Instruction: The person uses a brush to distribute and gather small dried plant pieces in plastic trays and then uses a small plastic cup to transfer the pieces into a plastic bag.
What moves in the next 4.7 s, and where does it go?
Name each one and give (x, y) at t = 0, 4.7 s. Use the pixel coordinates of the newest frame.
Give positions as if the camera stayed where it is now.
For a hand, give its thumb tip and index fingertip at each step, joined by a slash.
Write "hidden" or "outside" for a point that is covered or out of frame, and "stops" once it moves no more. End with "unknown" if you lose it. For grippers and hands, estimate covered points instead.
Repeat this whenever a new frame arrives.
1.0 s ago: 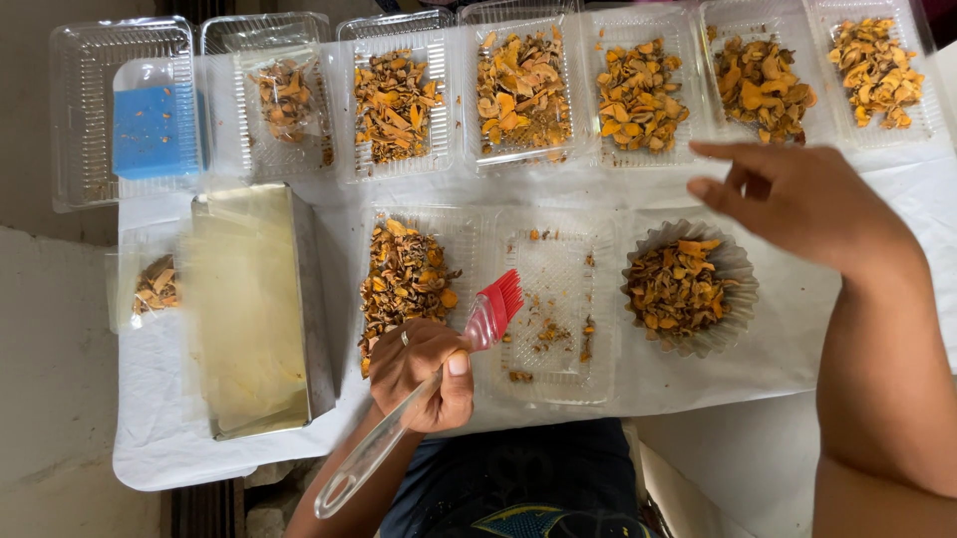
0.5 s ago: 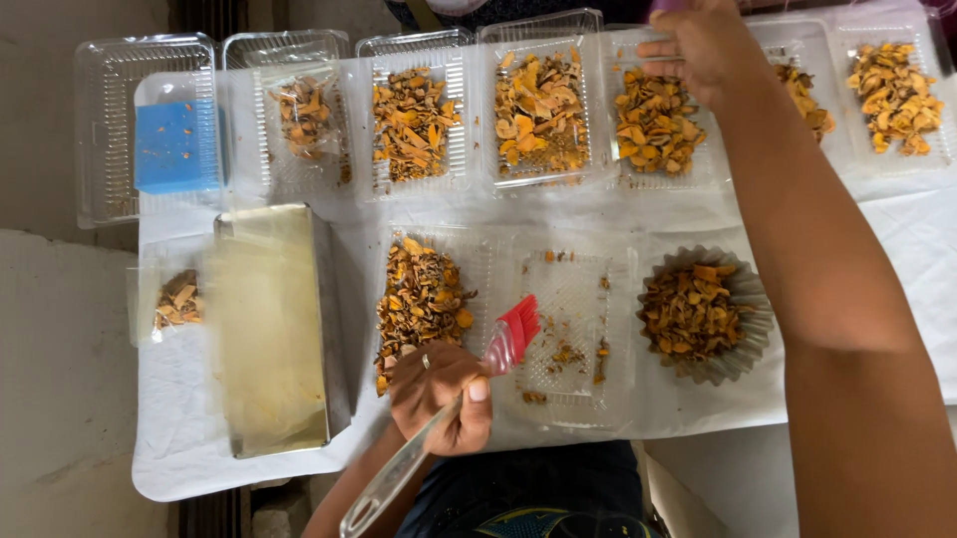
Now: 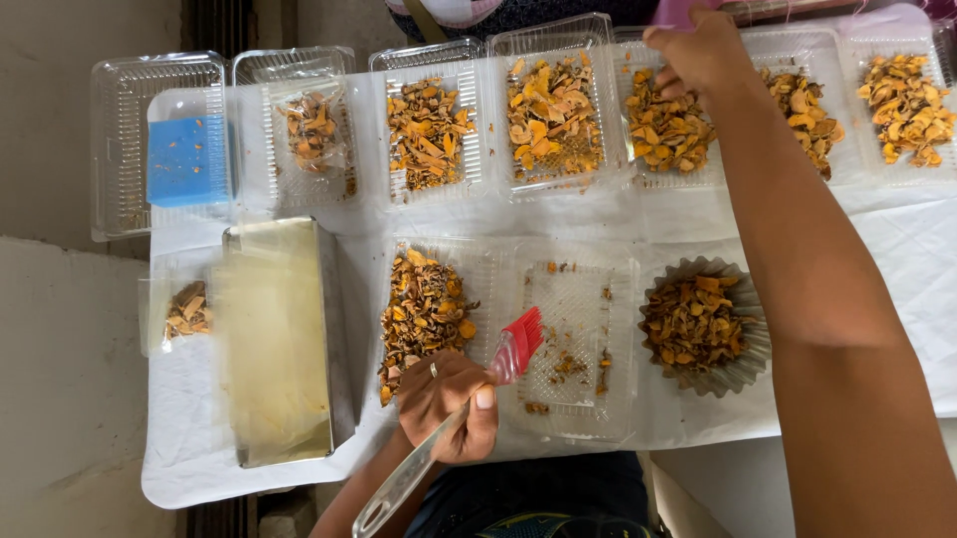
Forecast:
right hand: (648, 36)/(700, 11) outside/(628, 9)

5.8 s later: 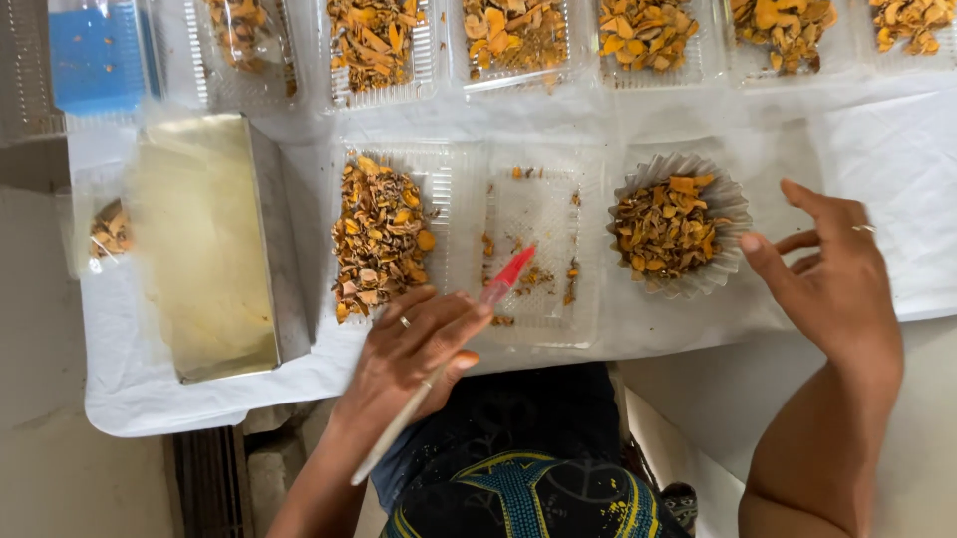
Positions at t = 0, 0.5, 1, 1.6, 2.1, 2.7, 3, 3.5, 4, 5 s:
red silicone brush with clear handle: (452, 353) (488, 337) (491, 289) (479, 254) stops
small clear plastic zip bag: hidden hidden hidden hidden (169, 202) (681, 343) (638, 337) (579, 305) (588, 315) (592, 355)
left hand: (481, 351)/(479, 308) (513, 326)/(507, 285) (478, 287)/(512, 255) (340, 264)/(325, 246) (206, 235)/(218, 261) (623, 419)/(625, 409) (603, 377)/(595, 365) (567, 318)/(561, 324) (568, 330)/(561, 344) (573, 331)/(562, 332)
right hand: (751, 241)/(783, 192) (726, 227)/(730, 176) (744, 204)/(747, 150) (742, 170)/(742, 117) (703, 158)/(698, 124) (687, 331)/(714, 214) (633, 445)/(675, 208) (551, 312)/(594, 239) (544, 356)/(635, 308) (546, 385)/(607, 300)

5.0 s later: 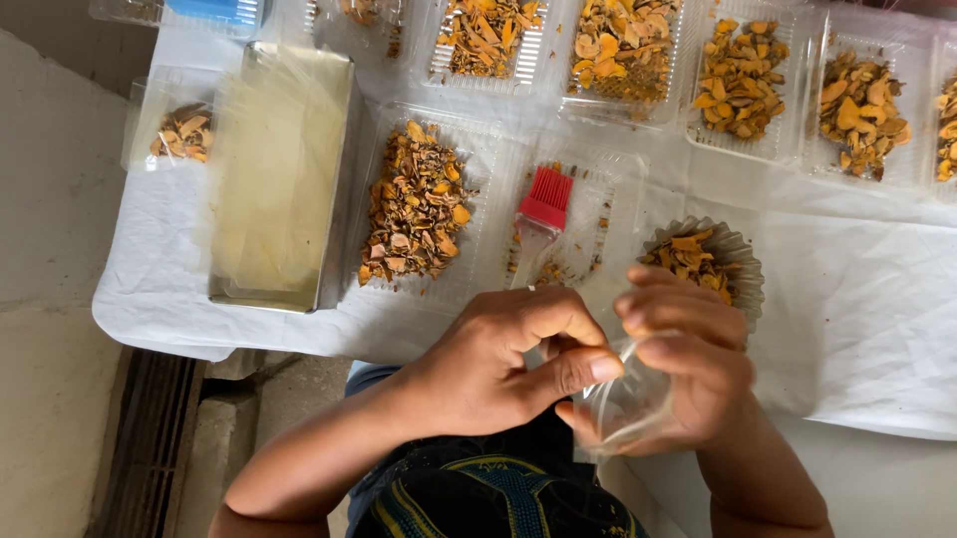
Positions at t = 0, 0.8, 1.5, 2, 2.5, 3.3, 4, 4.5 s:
fluted metal cup: (703, 266) (703, 266) (703, 266) (703, 266) (703, 266) (595, 222) (564, 195) (581, 205)
small clear plastic zip bag: (621, 396) (609, 282) (584, 299) (686, 293) (823, 268) (744, 234) (676, 203) (658, 209)
portion of dried orange plant slices: (691, 263) (691, 263) (691, 263) (691, 263) (691, 263) (585, 226) (568, 232) (572, 236)
left hand: (611, 367)/(595, 366) (565, 303)/(573, 270) (567, 342)/(620, 266) (586, 322)/(619, 285) (628, 242)/(643, 246) (510, 173)/(522, 186) (530, 191)/(547, 193) (554, 214)/(572, 218)
right hand: (559, 413)/(652, 347) (571, 317)/(650, 252) (525, 376)/(570, 221) (658, 336)/(683, 236) (794, 302)/(833, 205) unknown

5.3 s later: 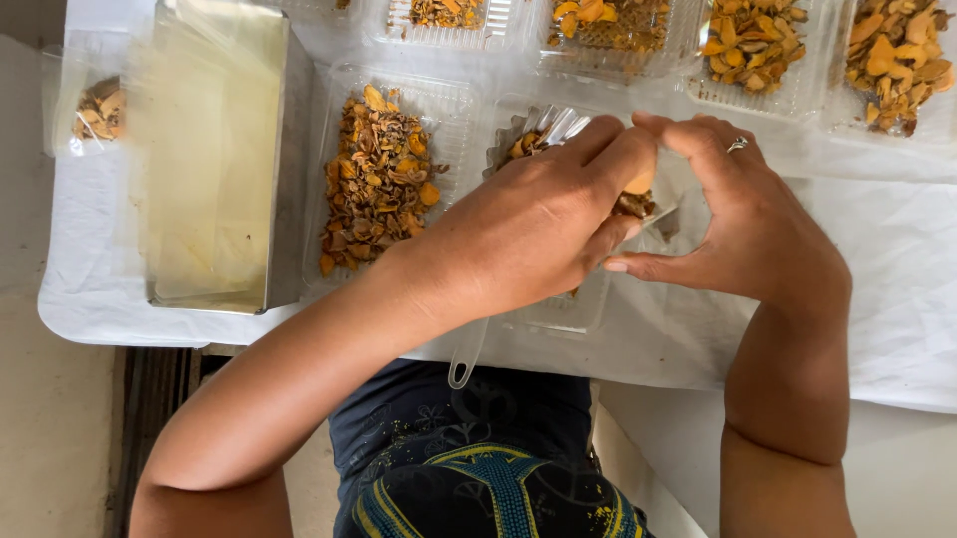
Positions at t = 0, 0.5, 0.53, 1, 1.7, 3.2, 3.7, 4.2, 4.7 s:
small clear plastic zip bag: (661, 202) (682, 202) (692, 198) (724, 184) (681, 190) (671, 185) (689, 190) (653, 200) (657, 199)
portion of dried orange plant slices: (634, 197) (664, 194) (673, 195) (704, 187) (677, 190) (672, 185) (682, 193) (641, 197) (645, 198)
left hand: (624, 222)/(649, 154) (638, 188)/(651, 165) (626, 180)/(649, 138) (552, 230)/(589, 187) (561, 198)/(585, 201) (558, 223)/(576, 208) (537, 175)/(578, 173) (602, 201)/(642, 154) (591, 193)/(666, 166)
right hand: (622, 273)/(645, 125) (650, 280)/(674, 125) (671, 283)/(700, 120) (699, 268)/(729, 103) (662, 261)/(677, 118) (655, 257)/(683, 109) (668, 269)/(698, 113) (605, 271)/(653, 130) (625, 267)/(672, 106)

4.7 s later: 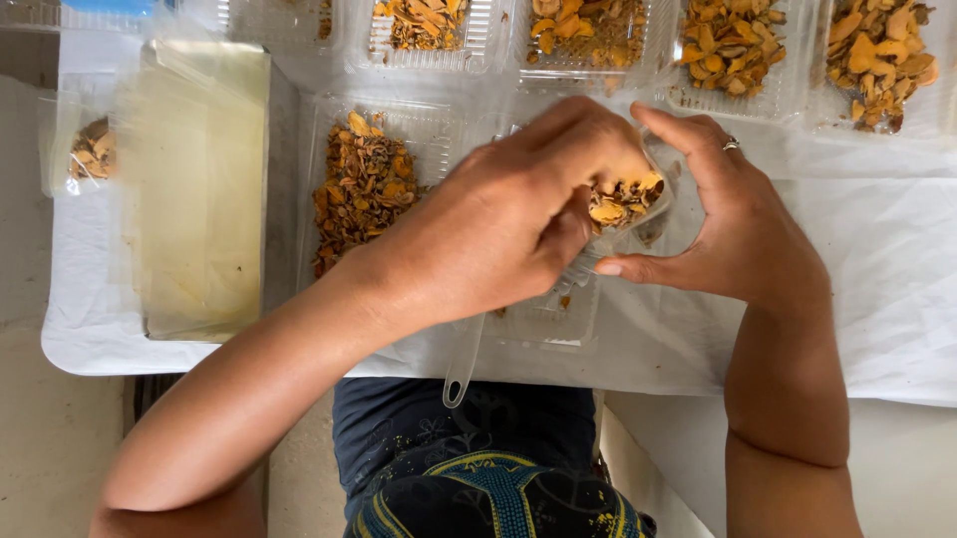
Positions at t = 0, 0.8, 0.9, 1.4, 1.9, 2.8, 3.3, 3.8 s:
small clear plastic zip bag: (636, 202) (610, 232) (619, 231) (639, 216) (731, 162) (681, 186) (653, 214) (631, 207)
portion of dried orange plant slices: (622, 202) (609, 244) (616, 239) (640, 222) (720, 167) (670, 190) (644, 225) (624, 207)
left hand: (561, 201)/(629, 173) (611, 231)/(592, 197) (615, 234)/(600, 178) (620, 206)/(626, 127) (535, 226)/(572, 199) (546, 206)/(569, 208) (577, 175)/(605, 173) (569, 197)/(648, 161)
right hand: (608, 270)/(645, 108) (574, 287)/(608, 162) (568, 268)/(612, 165) (592, 261)/(657, 137) (672, 202)/(774, 77) (653, 252)/(684, 103) (613, 269)/(628, 133) (608, 275)/(634, 120)

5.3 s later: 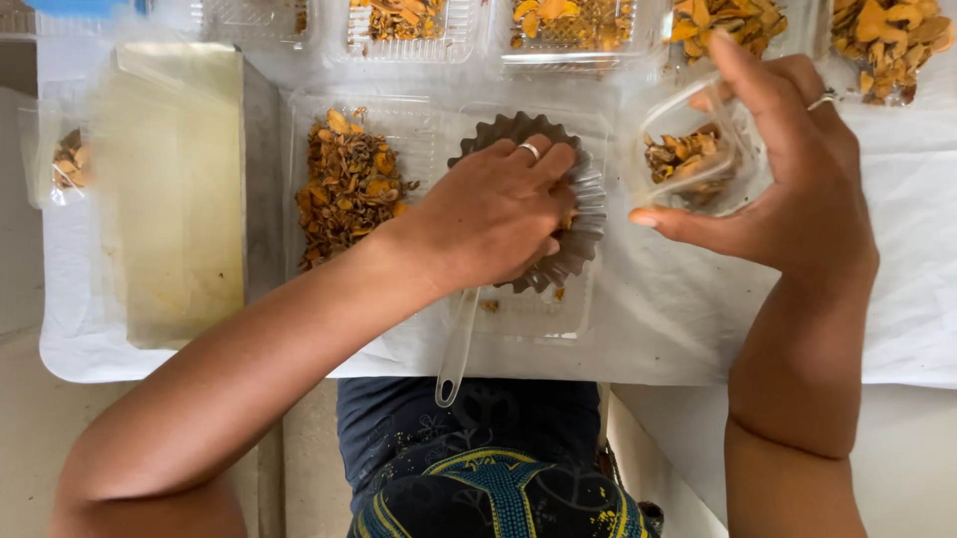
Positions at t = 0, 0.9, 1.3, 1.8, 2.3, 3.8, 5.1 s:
small clear plastic zip bag: (694, 152) (667, 169) (656, 181) (620, 195) (725, 132) (633, 182) (672, 144)
portion of dried orange plant slices: (685, 158) (660, 176) (650, 185) (608, 200) (709, 141) (626, 192) (660, 141)
left hand: (549, 249)/(546, 210) (521, 215)/(543, 216) (509, 212)/(532, 215) (599, 177)/(590, 169) (526, 204)/(559, 182) (545, 218)/(594, 177) (538, 203)/(547, 215)
right hand: (637, 219)/(731, 42) (622, 232)/(679, 67) (618, 246)/(661, 86) (581, 262)/(623, 102) (669, 209)/(766, 49) (599, 241)/(628, 97) (637, 202)/(697, 50)

